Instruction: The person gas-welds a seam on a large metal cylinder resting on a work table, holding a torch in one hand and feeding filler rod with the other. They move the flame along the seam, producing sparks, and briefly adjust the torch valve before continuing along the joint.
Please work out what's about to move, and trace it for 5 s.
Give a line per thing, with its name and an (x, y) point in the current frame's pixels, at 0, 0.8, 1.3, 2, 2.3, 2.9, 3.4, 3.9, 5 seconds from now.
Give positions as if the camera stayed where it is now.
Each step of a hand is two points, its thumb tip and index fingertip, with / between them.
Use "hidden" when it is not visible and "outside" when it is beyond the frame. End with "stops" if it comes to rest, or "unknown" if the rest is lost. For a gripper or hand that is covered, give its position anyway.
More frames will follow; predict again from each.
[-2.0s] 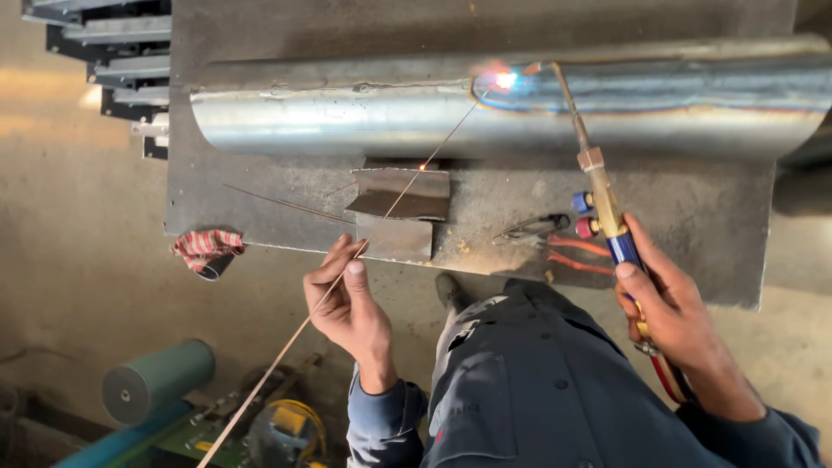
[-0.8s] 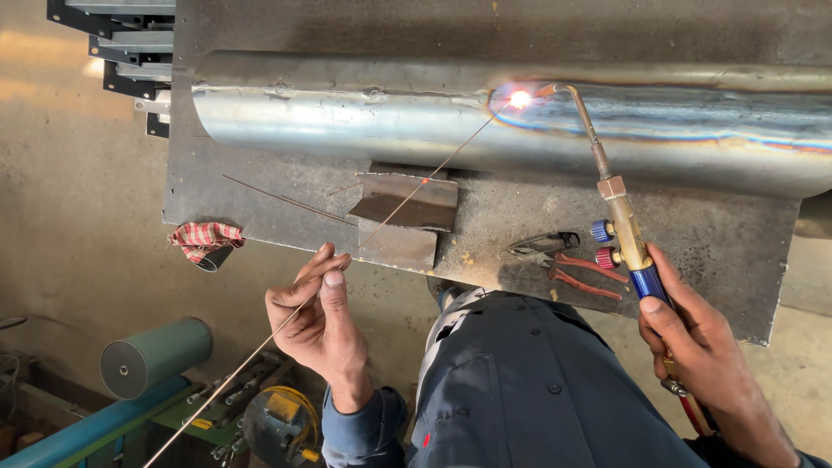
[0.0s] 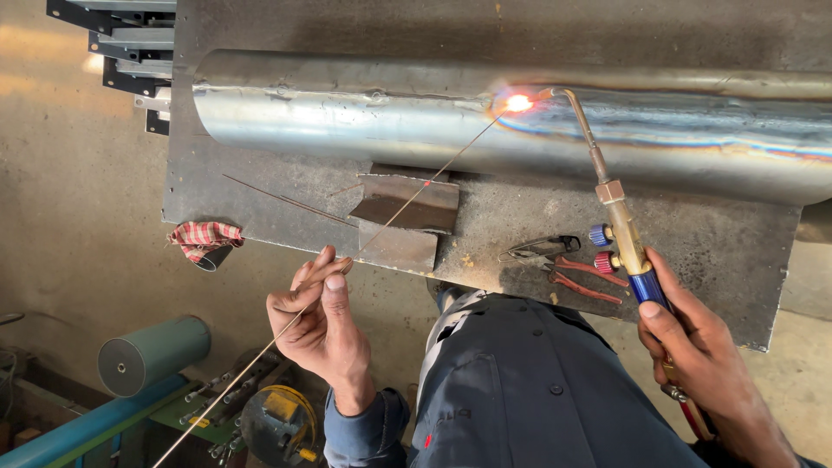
brass welding torch with blue handle: (627, 237) (624, 236) (621, 234) (616, 234) (615, 232) (611, 231) (608, 232) (604, 231) (599, 227)
long thin filler rod: (325, 286) (323, 290) (317, 287) (310, 289) (308, 290) (301, 290) (298, 292) (294, 293) (290, 290)
left hand: (332, 275)/(318, 295) (333, 273)/(317, 292) (332, 268)/(316, 287) (329, 265)/(312, 285) (328, 264)/(311, 284) (324, 259)/(311, 279) (326, 256)/(313, 276) (326, 255)/(311, 272) (323, 249)/(311, 268)
right hand: (647, 311)/(650, 261) (641, 307)/(647, 256) (640, 309)/(645, 259) (635, 307)/(639, 255) (632, 303)/(636, 251) (631, 304)/(637, 254) (625, 303)/(632, 252) (621, 301)/(628, 251) (615, 297)/(621, 246)

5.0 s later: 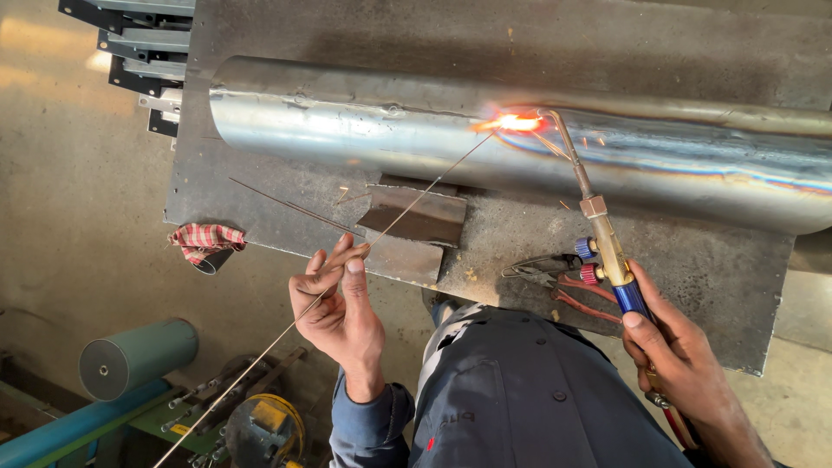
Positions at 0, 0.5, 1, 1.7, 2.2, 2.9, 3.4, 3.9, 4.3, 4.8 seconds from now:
long thin filler rod: (321, 298) hidden hidden (316, 297) (309, 298) stops

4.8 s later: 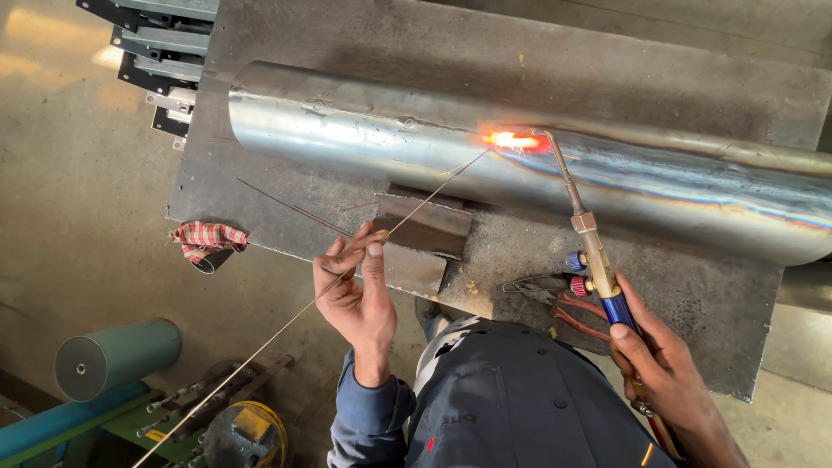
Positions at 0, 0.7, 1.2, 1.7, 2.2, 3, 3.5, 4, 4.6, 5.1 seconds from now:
brass welding torch with blue handle: (599, 264) (596, 261) (594, 259) (595, 261) (592, 256) (643, 272) (768, 378) hidden hidden (565, 327)
long thin filler rod: (311, 306) (308, 305) (307, 303) (305, 304) (302, 301) (310, 286) (368, 235) (331, 229) (302, 245) (287, 263)
left hand: (375, 246)/(364, 258) (375, 243)/(363, 256) (373, 241)/(363, 253) (374, 241)/(363, 254) (372, 235)/(363, 248) (369, 232)/(362, 242) (365, 238)/(360, 232) (337, 229)/(348, 213) (314, 239)/(326, 222) (314, 251)/(318, 232)
right hand: (613, 325)/(619, 279) (609, 322)/(615, 275) (609, 323)/(615, 277) (610, 324)/(616, 278) (605, 319)/(612, 272) (651, 357)/(659, 294) (729, 453)/(779, 410) outside outside (532, 407)/(571, 348)

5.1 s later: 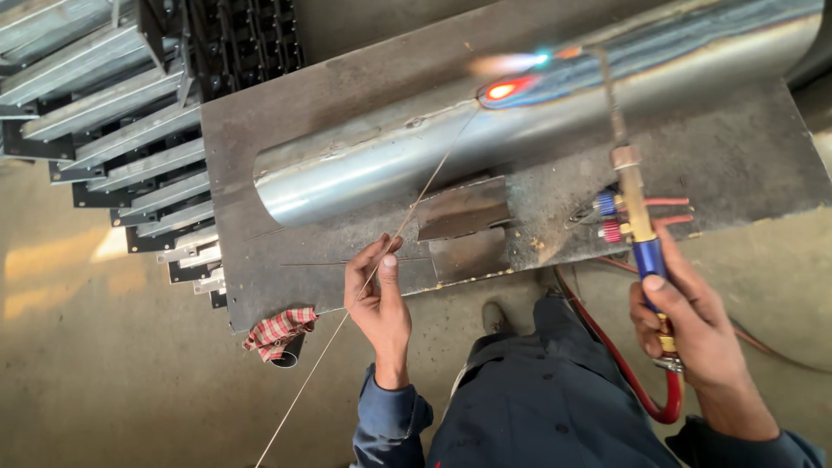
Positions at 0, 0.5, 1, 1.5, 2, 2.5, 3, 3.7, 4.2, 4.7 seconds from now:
brass welding torch with blue handle: (636, 205) (623, 176) (626, 165) (612, 172) (620, 166) (618, 170) (617, 171) (613, 170) stops
long thin filler rod: (368, 282) (386, 293) (399, 295) (377, 284) (386, 278) (388, 278) (389, 275) (386, 281) (385, 282) hidden
left hand: (387, 258)/(381, 243) (410, 254)/(402, 255) (419, 251)/(413, 258) (401, 244)/(392, 253) (402, 246)/(392, 263) (404, 246)/(392, 265) (405, 247)/(393, 266) (407, 242)/(398, 260) (407, 241)/(397, 259) unknown
right hand: (652, 285)/(651, 224) (658, 236)/(644, 193) (672, 218)/(653, 180) (651, 225)/(636, 184) (661, 222)/(646, 179) (661, 225)/(643, 183) (657, 225)/(642, 182) (654, 224)/(638, 181) stops

